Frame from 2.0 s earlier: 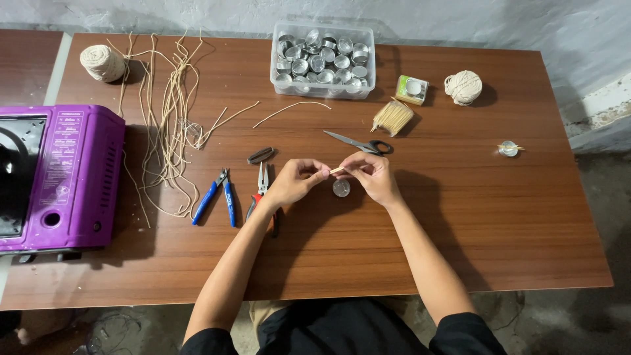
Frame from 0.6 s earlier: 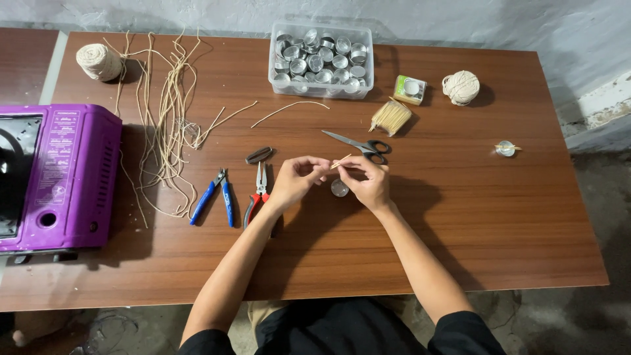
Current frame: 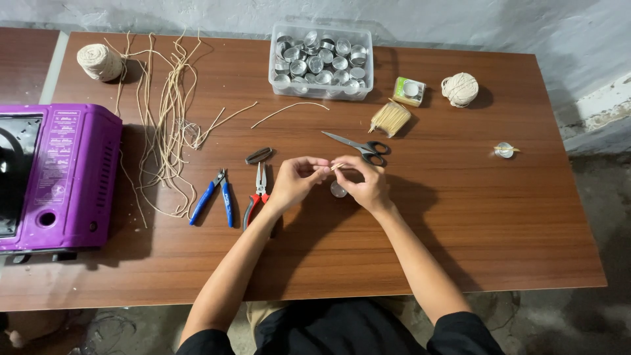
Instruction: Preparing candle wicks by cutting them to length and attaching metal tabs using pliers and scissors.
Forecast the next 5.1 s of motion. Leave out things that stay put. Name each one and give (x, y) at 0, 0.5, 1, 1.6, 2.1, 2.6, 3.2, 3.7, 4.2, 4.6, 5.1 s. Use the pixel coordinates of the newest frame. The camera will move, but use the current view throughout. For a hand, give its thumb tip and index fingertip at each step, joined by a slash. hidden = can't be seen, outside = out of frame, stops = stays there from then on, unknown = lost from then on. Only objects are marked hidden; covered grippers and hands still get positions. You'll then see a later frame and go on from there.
toothpick pair with wick: (335, 167) (335, 172) (335, 171) (335, 170) (335, 170) (335, 169) (335, 169) (334, 170) (342, 177) (343, 180) (343, 182)
left hand: (330, 171)/(328, 163) (328, 174)/(328, 164) (329, 171)/(328, 164) (331, 171)/(322, 160) (330, 170)/(322, 161) (327, 169)/(320, 161) (327, 169)/(318, 160) (330, 169)/(320, 161) (335, 177)/(327, 169) (334, 180)/(324, 171) (335, 183)/(324, 174)
right hand: (334, 168)/(334, 160) (339, 171)/(337, 169) (339, 169)/(337, 169) (339, 169)/(337, 168) (337, 170)/(335, 168) (338, 169)/(335, 168) (339, 169)/(336, 166) (337, 166)/(335, 165) (349, 179)/(347, 177) (347, 181)/(346, 177) (346, 184)/(344, 179)

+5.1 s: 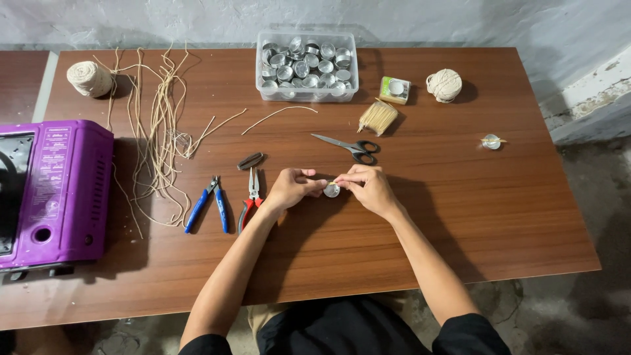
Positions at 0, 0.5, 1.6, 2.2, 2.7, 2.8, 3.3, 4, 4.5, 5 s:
aluminium tealight cup: (331, 189) (331, 189) (331, 189) (331, 189) (331, 189) (331, 189) (333, 189) (414, 170) (481, 146) (475, 143)
toothpick pair with wick: (333, 182) (334, 184) (334, 187) (334, 187) (335, 188) (335, 187) (335, 187) (417, 167) (483, 144) (478, 142)
left hand: (325, 183)/(315, 175) (324, 189)/(321, 178) (322, 190)/(316, 179) (320, 191)/(318, 181) (318, 190)/(316, 183) (318, 191)/(316, 182) (307, 183)/(300, 186) (322, 182)/(311, 185) (334, 181)/(322, 180) (333, 181)/(319, 185)
right hand: (336, 183)/(334, 179) (342, 186)/(340, 183) (343, 188)/(341, 185) (343, 189)/(340, 184) (344, 195)/(342, 181) (343, 198)/(343, 180) (335, 201)/(336, 181) (413, 180)/(419, 163) (480, 159)/(489, 140) (474, 153)/(478, 134)

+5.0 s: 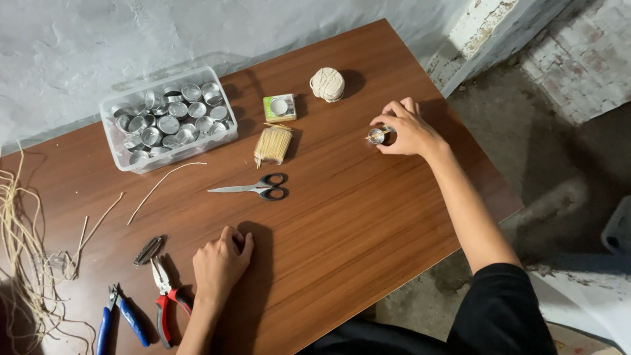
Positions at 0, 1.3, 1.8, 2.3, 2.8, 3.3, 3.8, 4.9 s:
aluminium tealight cup: hidden hidden hidden hidden (168, 131) (186, 189) (213, 245) (215, 246)
left hand: (248, 237)/(235, 247) (246, 250)/(235, 231) (217, 265)/(205, 256) (215, 261)/(205, 249) (218, 258)/(205, 254) (199, 257)/(174, 242) (219, 263)/(189, 237) (218, 263)/(194, 240)
right hand: (378, 148)/(374, 127) (307, 198)/(299, 170) (208, 149)/(204, 144) (160, 137)/(166, 135) (159, 146)/(165, 145) (172, 182)/(178, 184) (218, 260)/(203, 240) (223, 256)/(206, 242)

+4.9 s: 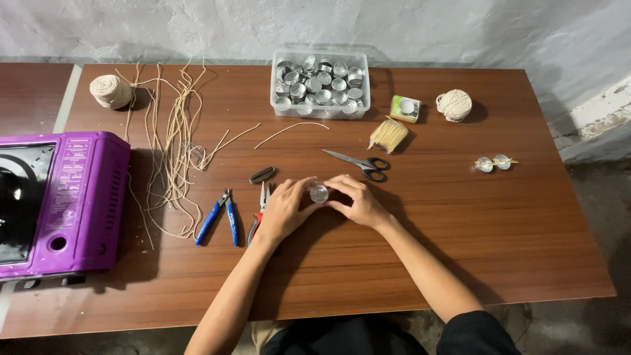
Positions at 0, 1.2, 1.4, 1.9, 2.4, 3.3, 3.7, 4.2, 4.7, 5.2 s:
two wooden toothpicks: hidden hidden hidden (347, 168) (344, 189) (343, 206) (346, 212) stops
black-handled scissors: (359, 164) (359, 164) (359, 164) (359, 164) (359, 164) (359, 164) (361, 163) (364, 166) (371, 156) (343, 163)
length of wick string: (290, 126) (290, 126) (290, 126) (290, 126) (290, 126) (290, 126) (290, 126) (293, 131) (297, 130) (304, 151)
left hand: (320, 206)/(315, 178) (308, 201)/(298, 169) (308, 202)/(298, 170) (312, 198)/(310, 182) (300, 190)/(301, 179) (299, 182)/(296, 174) (320, 129)/(321, 122) (318, 132)/(309, 123) (313, 123)/(315, 121) (328, 139)/(326, 141)
right hand: (326, 202)/(321, 184) (370, 142)/(373, 142) (369, 145)/(368, 142) (345, 160)/(349, 161) (344, 189)/(347, 187) (342, 207)/(339, 205) (371, 173)/(367, 158) (380, 179)/(377, 166) (371, 187)/(366, 166) (344, 184)/(338, 170)

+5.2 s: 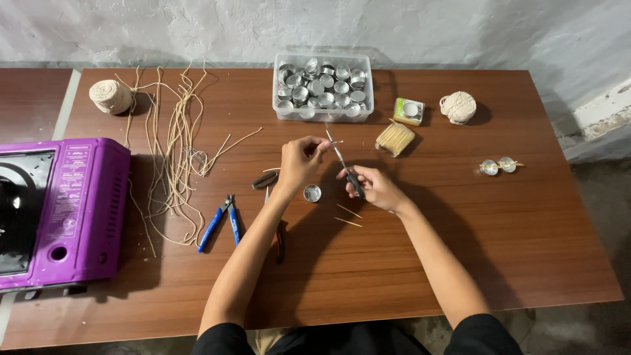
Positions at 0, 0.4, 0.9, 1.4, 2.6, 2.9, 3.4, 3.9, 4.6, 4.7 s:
black-handled scissors: (346, 168) (343, 168) (344, 171) (348, 176) (385, 167) (385, 173) stops
small dark wire coil: (264, 180) (264, 180) (264, 180) (264, 180) (264, 180) (265, 181) (265, 181) (286, 173) (315, 171) (316, 173)
left hand: (330, 144)/(329, 146) (331, 146)/(330, 148) (331, 150)/(331, 152) (335, 155)/(336, 157) (338, 143)/(339, 136) (301, 148)/(301, 140) (261, 190)/(254, 179) (283, 174)/(278, 171) (317, 170)/(314, 159) (318, 172)/(315, 160)
right hand: (347, 189)/(341, 175) (338, 184)/(336, 177) (337, 189)/(335, 181) (342, 193)/(344, 192) (387, 189)/(388, 170) (396, 191)/(394, 171) (397, 191)/(399, 173) (353, 187)/(353, 173) (325, 177)/(325, 168) (327, 179)/(326, 173)

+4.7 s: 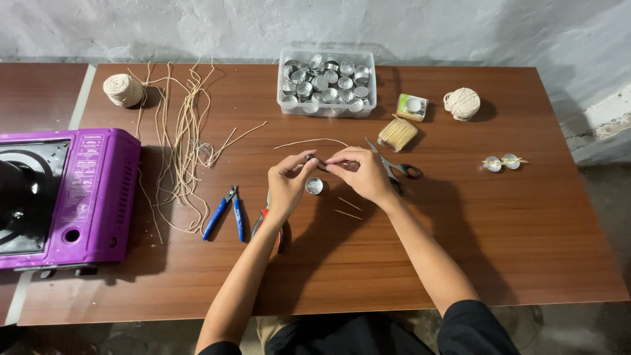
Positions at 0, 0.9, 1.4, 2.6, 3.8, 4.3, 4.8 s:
small dark wire coil: (315, 161) (310, 170) (314, 172) (247, 187) (208, 196) (246, 186) (301, 183)
blue-handled cutters: (228, 211) (228, 211) (228, 211) (228, 211) (215, 209) (291, 195) (330, 196)
left hand: (318, 161)/(316, 150) (324, 171)/(321, 162) (324, 177)/(316, 164) (245, 193)/(240, 186) (206, 204)/(199, 195) (245, 194)/(240, 184) (300, 189)/(297, 180)
right hand: (327, 168)/(326, 162) (340, 156)/(339, 153) (339, 155)/(337, 152) (277, 205)/(276, 198) (207, 237)/(235, 173) (300, 208)/(286, 194) (331, 215)/(317, 202)

